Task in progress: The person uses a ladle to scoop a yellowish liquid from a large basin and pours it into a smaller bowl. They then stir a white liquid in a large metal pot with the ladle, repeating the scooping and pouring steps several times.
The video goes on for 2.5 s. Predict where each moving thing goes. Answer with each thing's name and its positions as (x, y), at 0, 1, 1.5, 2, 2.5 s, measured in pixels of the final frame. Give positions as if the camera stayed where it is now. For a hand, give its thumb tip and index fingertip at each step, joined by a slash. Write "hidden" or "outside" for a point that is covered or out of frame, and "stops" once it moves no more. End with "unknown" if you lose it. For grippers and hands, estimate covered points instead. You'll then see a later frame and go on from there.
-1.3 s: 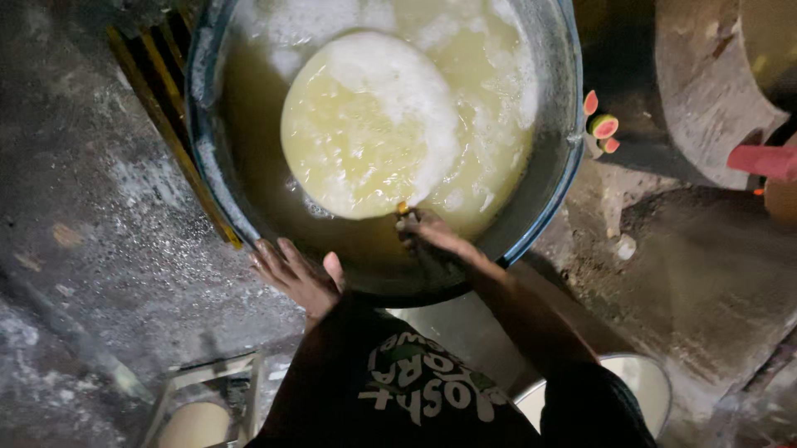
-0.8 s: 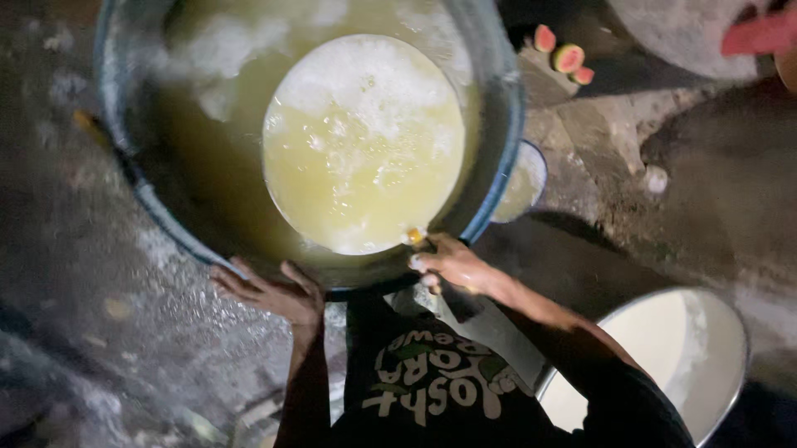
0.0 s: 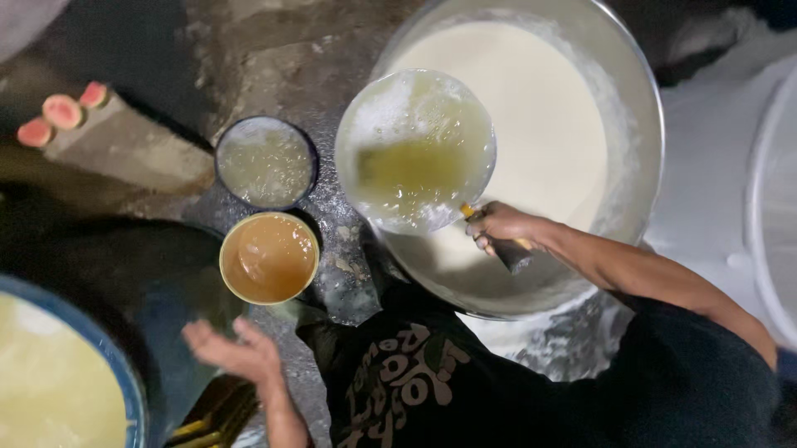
wide metal ladle: (418, 156) (507, 134) (529, 150) (594, 200) (656, 129)
left hand: (236, 322)/(191, 328) (398, 177)/(379, 146) (402, 175)/(377, 146) (389, 179)/(359, 150) (327, 196)/(291, 179)
right hand: (467, 230)/(469, 229) (477, 185)/(479, 184) (490, 197)/(493, 196) (538, 240)/(536, 240) (583, 177)/(592, 168)

